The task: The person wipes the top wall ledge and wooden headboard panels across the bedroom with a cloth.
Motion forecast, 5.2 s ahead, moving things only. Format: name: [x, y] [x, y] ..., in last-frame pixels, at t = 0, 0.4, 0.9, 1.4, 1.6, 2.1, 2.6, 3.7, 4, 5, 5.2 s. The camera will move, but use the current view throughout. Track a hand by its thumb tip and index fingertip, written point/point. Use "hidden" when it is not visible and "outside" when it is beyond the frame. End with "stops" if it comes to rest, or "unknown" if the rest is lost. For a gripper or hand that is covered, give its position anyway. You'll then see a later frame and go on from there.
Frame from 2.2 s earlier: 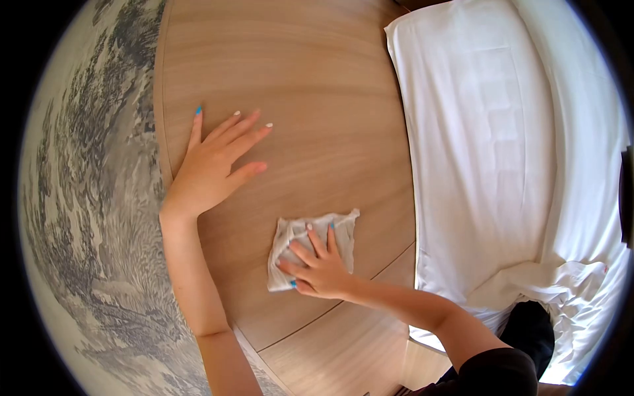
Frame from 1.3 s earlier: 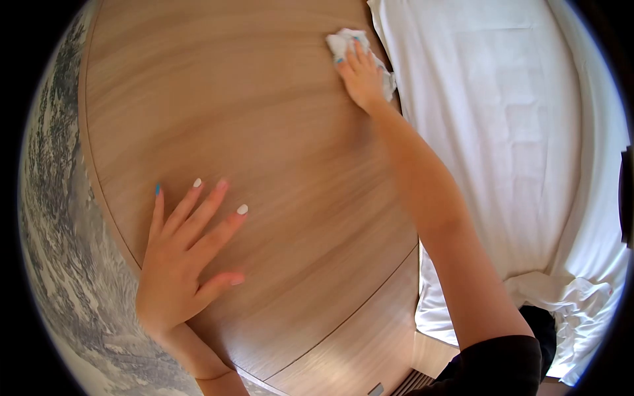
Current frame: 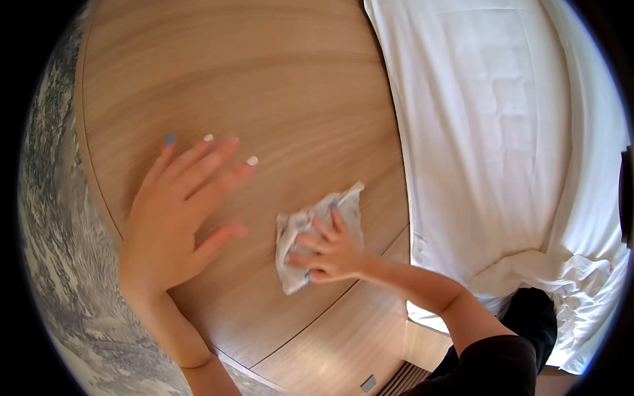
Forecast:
white cleaning cloth: [317, 234] [362, 101] [353, 103] [276, 354] [291, 360] [189, 303] [236, 127] [285, 282] [321, 149] [324, 288] [334, 308]
left hand: [232, 230]/[240, 164] [221, 228]/[227, 159] [179, 190]/[173, 131] [258, 393]/[234, 375] [277, 395]/[254, 382] [248, 373]/[206, 365] [247, 369]/[246, 355] [263, 376]/[276, 364] [263, 380]/[273, 363] [261, 380]/[268, 363] [260, 376]/[267, 362]
right hand: [307, 272]/[287, 260] [349, 122]/[349, 93] [338, 115]/[343, 88] [270, 367]/[244, 361] [285, 368]/[266, 363] [195, 310]/[166, 291] [156, 137]/[160, 94] [277, 303]/[253, 290] [297, 162]/[298, 130] [313, 314]/[299, 299] [321, 330]/[311, 319]

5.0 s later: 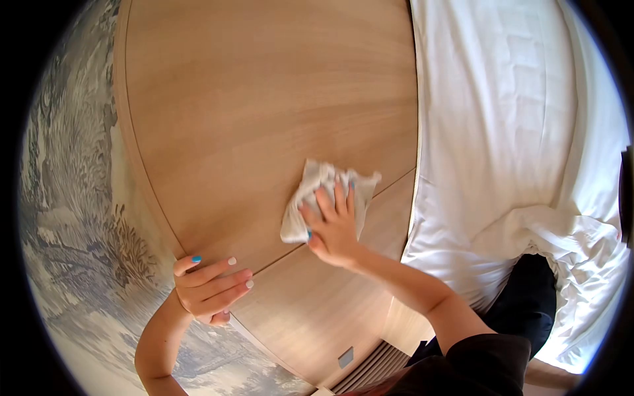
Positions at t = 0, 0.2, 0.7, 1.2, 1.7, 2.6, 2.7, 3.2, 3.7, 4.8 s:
white cleaning cloth: [327, 198] [332, 233] [383, 96] [402, 79] [383, 236] [303, 204] [251, 243] [229, 292] hidden [290, 330]
left hand: [228, 308]/[242, 285] [227, 303]/[241, 283] [228, 304]/[236, 289] [226, 304]/[233, 288] [226, 302]/[234, 287] [210, 301]/[175, 275] [230, 323]/[175, 297] [265, 343]/[234, 331] [264, 343]/[234, 331] [268, 388]/[247, 351]
right hand: [307, 234]/[295, 207] [312, 262]/[303, 244] [365, 108]/[371, 80] [394, 94]/[398, 75] [363, 258]/[368, 237] [297, 235]/[303, 188] [256, 275]/[248, 227] [228, 306]/[219, 268] unknown

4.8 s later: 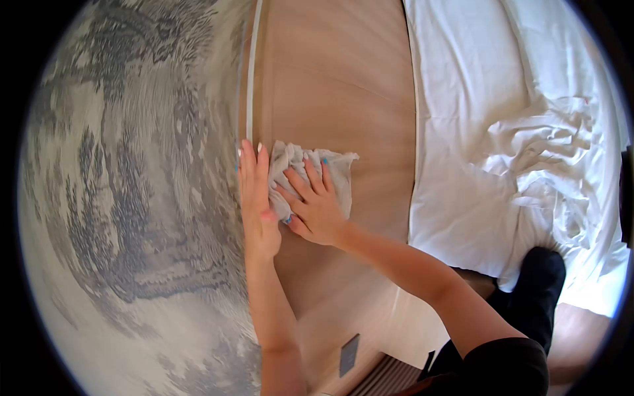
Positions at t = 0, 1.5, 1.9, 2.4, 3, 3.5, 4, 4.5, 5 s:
white cleaning cloth: [310, 181] [360, 114] [341, 118] [410, 107] [371, 137] [321, 263] [372, 153] [412, 146] [369, 159]
left hand: [272, 211]/[260, 143] [323, 190]/[309, 160] [330, 193]/[311, 163] [311, 199]/[297, 167] [325, 189]/[303, 159] [333, 190]/[313, 159] [339, 214]/[326, 190] [322, 212]/[319, 199] [338, 203]/[321, 162]
right hand: [288, 216]/[274, 186] [336, 126]/[339, 99] [327, 154]/[317, 123] [402, 112]/[408, 102] [349, 152]/[359, 123] [308, 295]/[298, 282] [356, 175]/[355, 149] [406, 156]/[410, 145] [354, 182]/[357, 161]

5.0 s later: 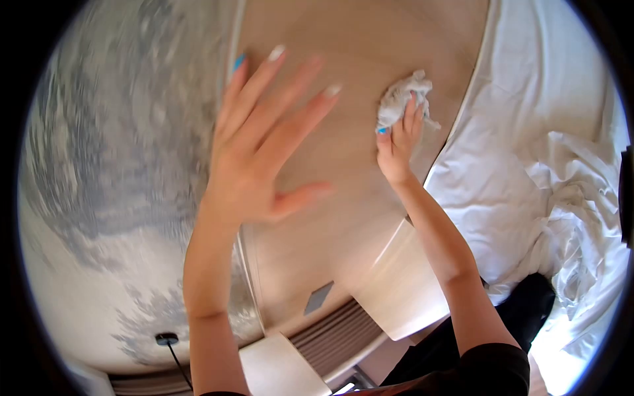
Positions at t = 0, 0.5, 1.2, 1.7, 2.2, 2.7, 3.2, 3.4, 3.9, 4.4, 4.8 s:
white cleaning cloth: [405, 102] [263, 207] [312, 205] [417, 42] [431, 58] [347, 217] [373, 200] [414, 149] [458, 102] [419, 188] [408, 191]
left hand: [336, 174]/[327, 95] [236, 280]/[212, 267] [332, 262]/[318, 257] [342, 235]/[342, 220] [345, 232]/[342, 220] [354, 269]/[346, 257] [355, 249]/[348, 233] [358, 242]/[347, 225] [365, 237]/[348, 220] [368, 238]/[351, 220] [370, 248]/[350, 221]
right hand: [377, 125]/[389, 99] [265, 240]/[248, 219] [317, 226]/[290, 232] [406, 69]/[404, 34] [419, 73]/[422, 47] [328, 239]/[325, 224] [353, 219]/[356, 201] [396, 167]/[407, 144] [447, 109]/[455, 94] [411, 193]/[420, 182] [391, 200]/[405, 188]

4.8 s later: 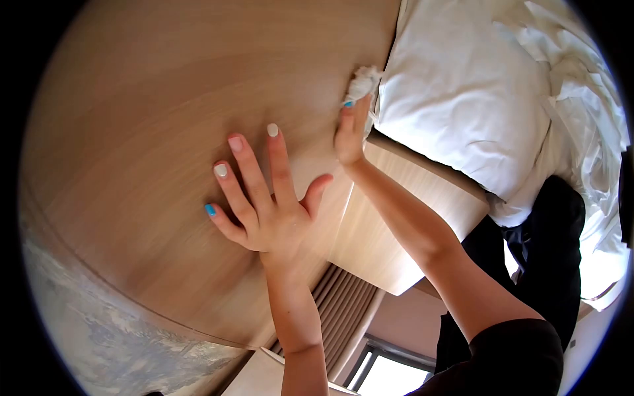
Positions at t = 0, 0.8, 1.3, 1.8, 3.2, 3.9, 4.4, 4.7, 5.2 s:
white cleaning cloth: [362, 92] [221, 173] [357, 116] [328, 153] outside outside outside hidden hidden
left hand: [328, 176]/[270, 136] [292, 266]/[220, 228] [293, 239]/[216, 209] [244, 293]/[218, 265] outside outside outside unknown
right hand: [340, 111]/[356, 89] [224, 238]/[192, 226] [345, 135]/[361, 103] [307, 175]/[326, 140] outside outside outside unknown

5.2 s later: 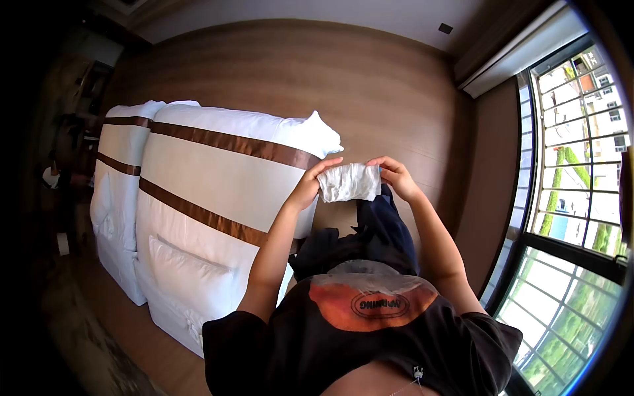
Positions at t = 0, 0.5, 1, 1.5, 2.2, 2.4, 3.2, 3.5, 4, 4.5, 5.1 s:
white cleaning cloth: [349, 182] [370, 65] outside outside [177, 15] [159, 33] [109, 92] [105, 97] [99, 128] [92, 173] [93, 195]
left hand: [332, 174]/[341, 160] [359, 65]/[364, 56] outside outside [172, 18]/[173, 20] [155, 35]/[156, 38] [111, 95]/[112, 96] [104, 103]/[105, 104] [99, 125]/[102, 128] [92, 173]/[92, 176] [91, 198]/[93, 199]
right hand: [380, 172]/[369, 163] [385, 52]/[378, 52] outside outside [177, 13]/[174, 15] [157, 31]/[155, 33] [107, 86]/[106, 87] [101, 97]/[100, 99] [96, 128]/[97, 130] [90, 174]/[93, 177] [92, 201]/[95, 203]

